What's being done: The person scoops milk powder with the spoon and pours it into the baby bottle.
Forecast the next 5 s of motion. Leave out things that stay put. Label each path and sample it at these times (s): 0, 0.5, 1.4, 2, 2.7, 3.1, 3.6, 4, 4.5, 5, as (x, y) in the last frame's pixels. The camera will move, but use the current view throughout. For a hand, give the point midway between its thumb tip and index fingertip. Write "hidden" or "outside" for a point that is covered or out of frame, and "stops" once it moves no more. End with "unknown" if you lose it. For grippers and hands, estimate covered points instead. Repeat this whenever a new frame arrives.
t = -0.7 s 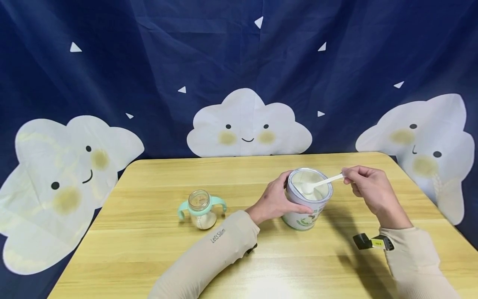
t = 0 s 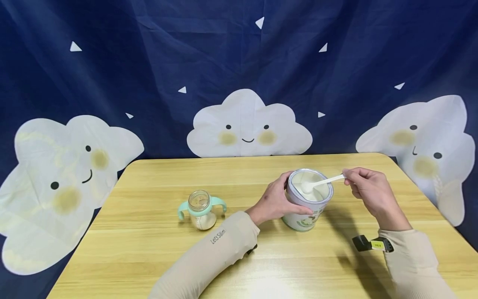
white plastic measuring spoon: (324, 182) (324, 182) (325, 180) (329, 177) (329, 173) (325, 171) (317, 169) (309, 168) (296, 166) (285, 167)
right hand: (343, 175) (343, 175) (344, 173) (351, 171) (349, 167) (345, 165) (338, 162) (329, 160) (317, 159) (304, 159)

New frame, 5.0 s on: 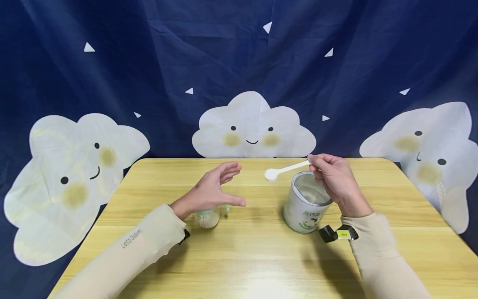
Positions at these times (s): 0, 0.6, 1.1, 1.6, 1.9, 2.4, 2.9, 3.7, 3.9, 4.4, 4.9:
white plastic measuring spoon: (288, 169) (271, 169) (258, 171) (248, 174) (244, 175) (237, 179) (230, 182) (220, 185) (219, 187) (218, 191) (215, 193)
left hand: (241, 182) (224, 185) (214, 190) (207, 196) (208, 200) (208, 204) stops
right hand: (308, 161) (290, 161) (277, 163) (267, 167) (262, 167) (254, 172) (247, 174) (235, 178) (234, 180) (230, 182) (228, 186)

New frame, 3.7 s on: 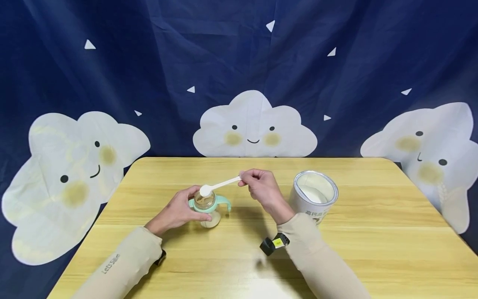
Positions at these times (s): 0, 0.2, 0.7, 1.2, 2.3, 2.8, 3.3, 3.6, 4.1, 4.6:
white plastic measuring spoon: (222, 184) (221, 186) (220, 191) (217, 192) (219, 192) (219, 189) (234, 181) (242, 177) (254, 172) (273, 169)
left hand: (208, 206) (208, 206) (210, 206) (210, 205) (209, 206) (209, 204) (211, 193) (213, 188) (222, 186) (230, 185)
right hand: (237, 177) (236, 179) (232, 181) (230, 185) (236, 185) (237, 183) (251, 175) (260, 172) (273, 167) (292, 165)

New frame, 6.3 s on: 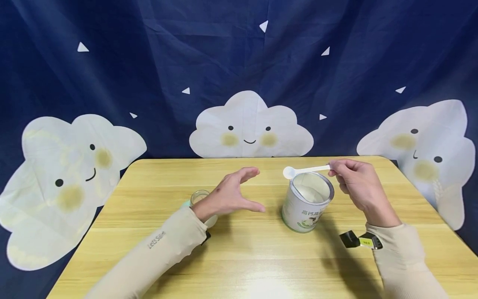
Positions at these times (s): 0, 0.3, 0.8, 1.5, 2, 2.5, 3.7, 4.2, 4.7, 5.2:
white plastic measuring spoon: (308, 170) (312, 171) (321, 173) (322, 178) (319, 182) (318, 185) (315, 185) (314, 190) (313, 193) (320, 188)
left hand: (261, 189) (267, 190) (279, 193) (293, 194) (301, 194) stops
right hand: (330, 167) (334, 167) (343, 169) (341, 173) (337, 180) (334, 180) (323, 181) (315, 186) (316, 192) (331, 182)

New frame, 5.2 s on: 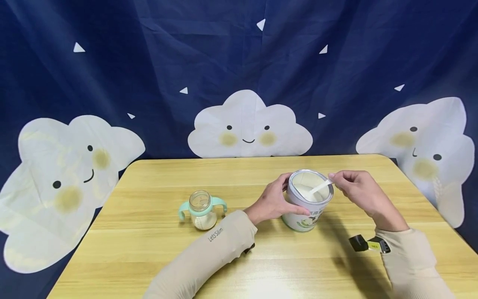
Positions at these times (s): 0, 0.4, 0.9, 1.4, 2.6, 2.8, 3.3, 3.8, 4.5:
white plastic measuring spoon: (319, 188) (320, 184) (323, 182) (322, 181) (325, 177) (325, 177) (321, 174) (314, 173) (304, 172)
left hand: (303, 193) (303, 193) (303, 193) (303, 193) (293, 191) (291, 191) (285, 191) (275, 189) (266, 189)
right hand: (330, 182) (338, 179) (345, 178) (343, 179) (346, 174) (346, 174) (343, 171) (335, 168) (325, 167)

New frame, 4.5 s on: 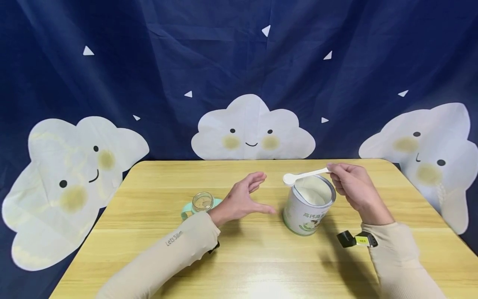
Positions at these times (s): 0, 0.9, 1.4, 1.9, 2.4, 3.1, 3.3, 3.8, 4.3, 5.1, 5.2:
white plastic measuring spoon: (307, 174) (292, 173) (284, 173) (277, 173) (270, 174) (259, 175) (256, 176) (248, 177) (239, 177) (225, 183) (224, 184)
left hand: (269, 192) (261, 187) (251, 181) (242, 177) (227, 178) (210, 186) (207, 189) (205, 198) (208, 203) (207, 206) (207, 206)
right hand: (328, 170) (314, 170) (306, 170) (298, 168) (290, 169) (280, 170) (277, 171) (268, 171) (259, 171) (245, 179) (244, 180)

